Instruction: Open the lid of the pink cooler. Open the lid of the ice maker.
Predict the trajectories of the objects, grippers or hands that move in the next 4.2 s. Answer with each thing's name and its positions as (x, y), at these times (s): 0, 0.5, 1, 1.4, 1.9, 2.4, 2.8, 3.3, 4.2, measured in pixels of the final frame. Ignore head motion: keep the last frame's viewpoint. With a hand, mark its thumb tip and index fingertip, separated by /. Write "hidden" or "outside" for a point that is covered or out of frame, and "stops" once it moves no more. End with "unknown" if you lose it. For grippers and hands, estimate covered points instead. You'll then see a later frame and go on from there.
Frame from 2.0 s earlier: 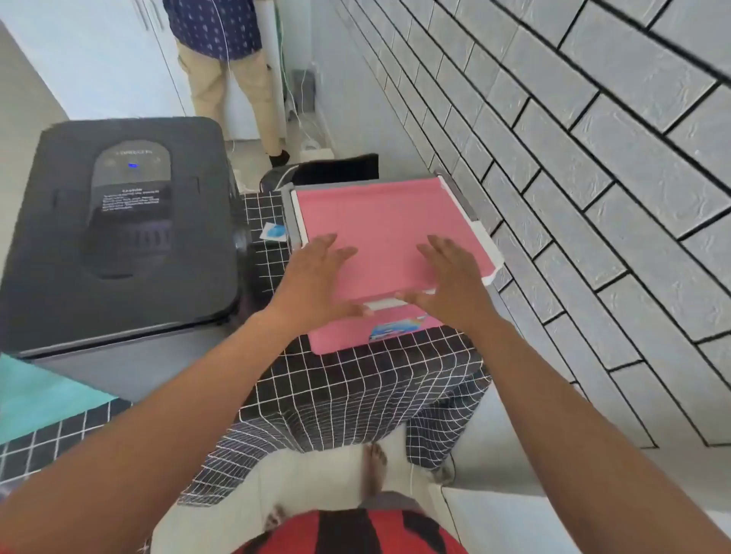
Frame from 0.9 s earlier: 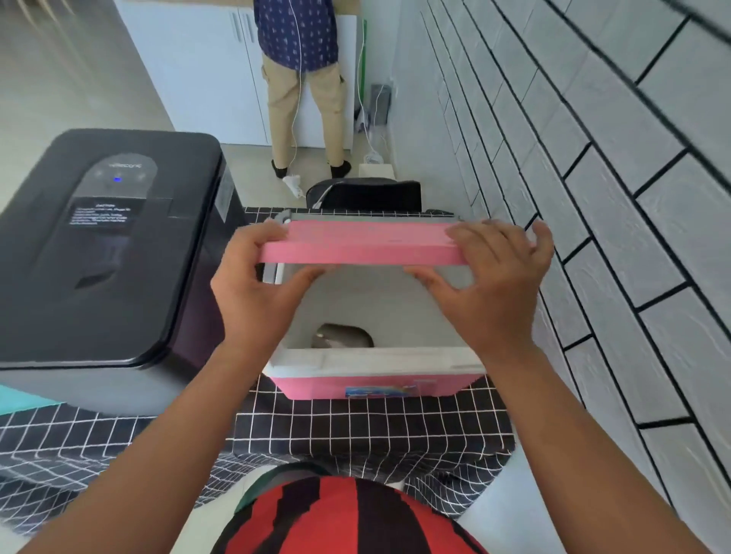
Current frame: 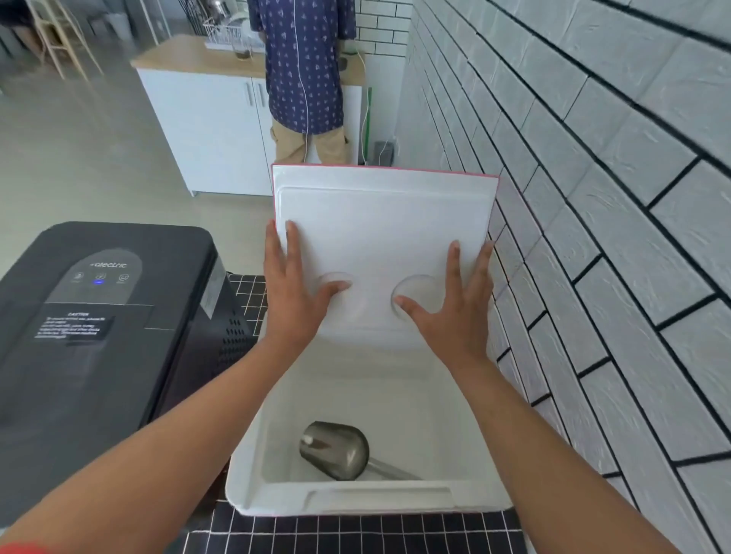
pink cooler lid with white underside: (383, 254) (374, 268) (379, 276) stops
black ice maker lid with window: (59, 394) (59, 394) (59, 394) (59, 394) (71, 397) (19, 373) (44, 274) (81, 241) (73, 243)
left hand: (345, 276)/(283, 225) (338, 272)/(315, 245) (297, 327)/(300, 303) (44, 442)/(51, 433) outside outside outside outside (208, 331)/(199, 275)
right hand: (399, 294)/(458, 242) (404, 299)/(428, 268) (362, 348)/(376, 312) (168, 437)/(186, 374) (6, 538)/(64, 433) outside/(31, 361) outside/(75, 239) (48, 279)/(96, 210) (319, 389)/(330, 330)

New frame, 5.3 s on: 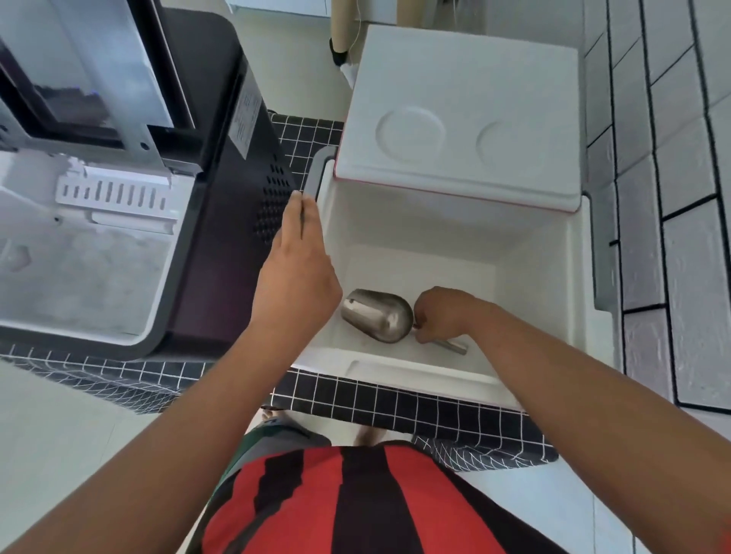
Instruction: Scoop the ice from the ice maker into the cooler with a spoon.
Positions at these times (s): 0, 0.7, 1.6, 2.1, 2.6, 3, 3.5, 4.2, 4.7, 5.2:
metal ice scoop: (380, 315) (262, 247) outside outside outside outside outside outside (411, 319) (445, 313)
scoopful of ice cubes: hidden hidden hidden (108, 280) (108, 269) (87, 261) (86, 247) (162, 234) (434, 291) hidden
left hand: (319, 259)/(304, 197) (178, 220)/(163, 153) outside outside outside outside outside outside/(3, 184) (335, 266)/(316, 208) (333, 268)/(307, 214)
right hand: (419, 335)/(432, 330) (370, 275)/(385, 294) (158, 256)/(159, 267) (162, 289)/(153, 276) (158, 275)/(151, 261) (123, 262)/(132, 254) (124, 263)/(134, 252) (219, 272)/(223, 259) (487, 322)/(487, 319) (498, 325)/(488, 328)

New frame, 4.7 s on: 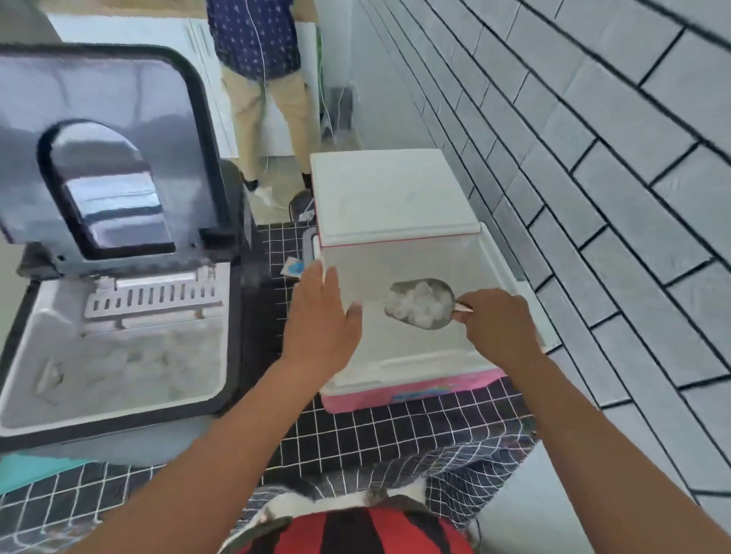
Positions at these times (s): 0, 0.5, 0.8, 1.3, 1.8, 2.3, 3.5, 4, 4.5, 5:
metal ice scoop: (424, 304) (427, 305) (403, 283) (195, 299) (167, 358) (143, 366) (162, 337) (207, 313) (389, 291) (426, 306)
scoopful of ice cubes: hidden hidden hidden hidden hidden (135, 369) (150, 339) (198, 313) (384, 289) hidden
left hand: (354, 296)/(326, 263) (345, 306)/(315, 272) (324, 292)/(302, 259) (79, 347)/(45, 312) (60, 348)/(27, 303) (59, 346)/(29, 302) (23, 341)/(30, 304) (44, 326)/(39, 298) (319, 279)/(311, 253) (357, 297)/(325, 271)
right hand: (463, 310)/(461, 310) (469, 316)/(463, 321) (437, 299)/(437, 302) (263, 287)/(267, 300) (195, 335)/(197, 342) (182, 356)/(184, 349) (200, 342)/(204, 328) (253, 325)/(251, 315) (424, 309)/(430, 310) (463, 321)/(459, 325)

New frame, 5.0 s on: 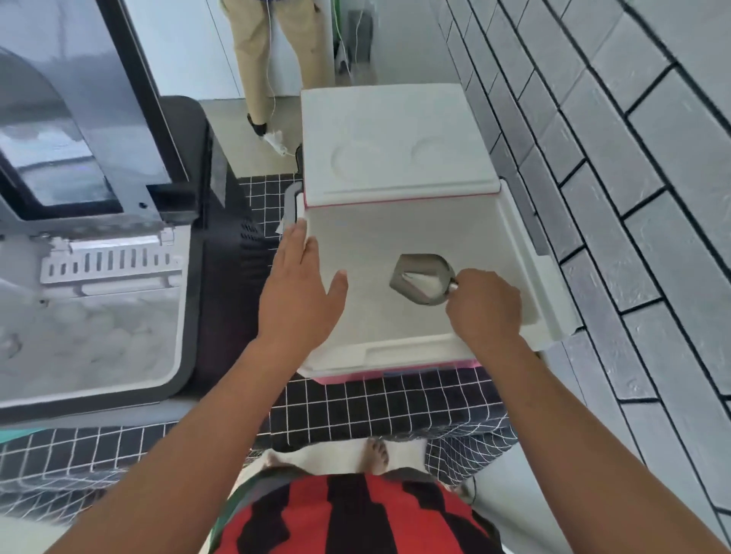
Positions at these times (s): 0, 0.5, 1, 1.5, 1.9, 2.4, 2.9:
metal ice scoop: (424, 279) (403, 259) (176, 254) (47, 345) (107, 346) (139, 343) (104, 341)
scoopful of ice cubes: hidden hidden hidden hidden hidden (116, 350) (84, 340)
left hand: (340, 268)/(306, 236) (328, 262)/(301, 222) outside (9, 332)/outside (7, 336)/outside (1, 337)/outside (11, 336)/outside
right hand: (466, 297)/(460, 302) (439, 281)/(437, 287) (245, 257)/(239, 259) (73, 304)/(60, 322) (142, 351)/(127, 348) (166, 338)/(177, 334) (134, 334)/(144, 328)

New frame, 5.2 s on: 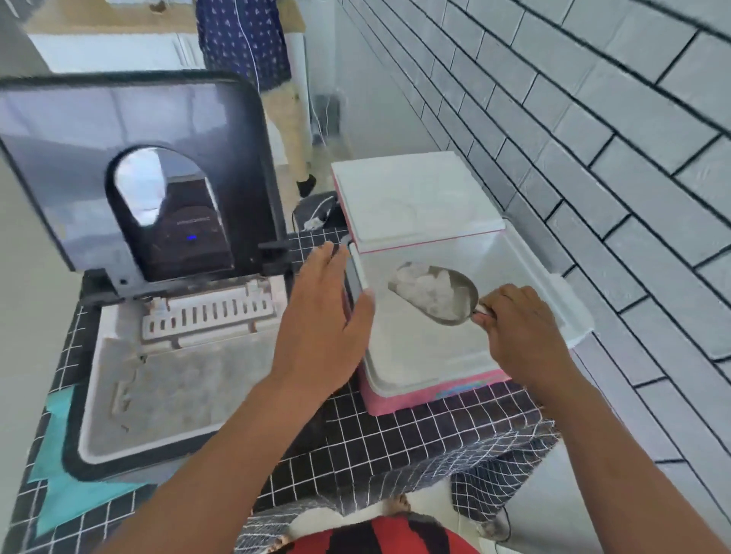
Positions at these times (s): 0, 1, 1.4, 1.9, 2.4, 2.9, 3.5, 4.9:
metal ice scoop: (439, 294) (453, 288) (362, 266) (222, 370) (228, 374) (224, 375) (222, 383) (204, 379)
left hand: (367, 286)/(342, 241) (394, 302)/(360, 268) (260, 309)/(240, 273) (149, 382)/(96, 335) (137, 381)/(93, 333) (141, 380)/(94, 332) (135, 378)/(97, 329) (94, 372)/(93, 334)
right hand: (479, 314)/(484, 312) (483, 302)/(490, 314) (406, 287)/(410, 285) (249, 349)/(243, 362) (262, 353)/(261, 355) (267, 358)/(262, 368) (252, 366)/(255, 363) (241, 383)/(246, 377)

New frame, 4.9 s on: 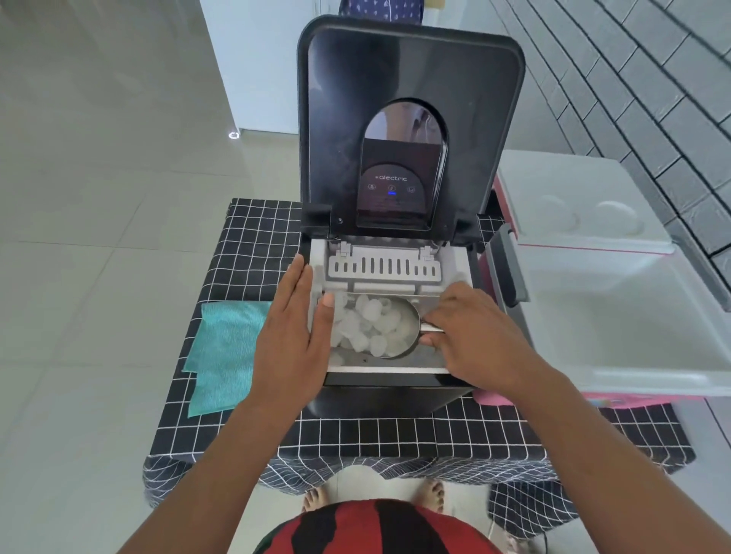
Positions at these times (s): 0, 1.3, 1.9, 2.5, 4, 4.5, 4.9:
metal ice scoop: (385, 326) (573, 296) (614, 322) (621, 299) (398, 326) (364, 335) (368, 329)
scoopful of ice cubes: (371, 326) (564, 293) hidden hidden hidden hidden hidden
left hand: (327, 294)/(309, 260) (516, 289)/(482, 247) (552, 311)/(522, 270) (558, 306)/(529, 268) (338, 298)/(309, 246) (334, 297)/(309, 247) (331, 287)/(307, 246)
right hand: (418, 338)/(425, 334) (617, 329)/(615, 322) (647, 345)/(651, 348) (655, 327)/(666, 344) (438, 315)/(437, 320) (392, 343)/(407, 340) (404, 338)/(406, 334)

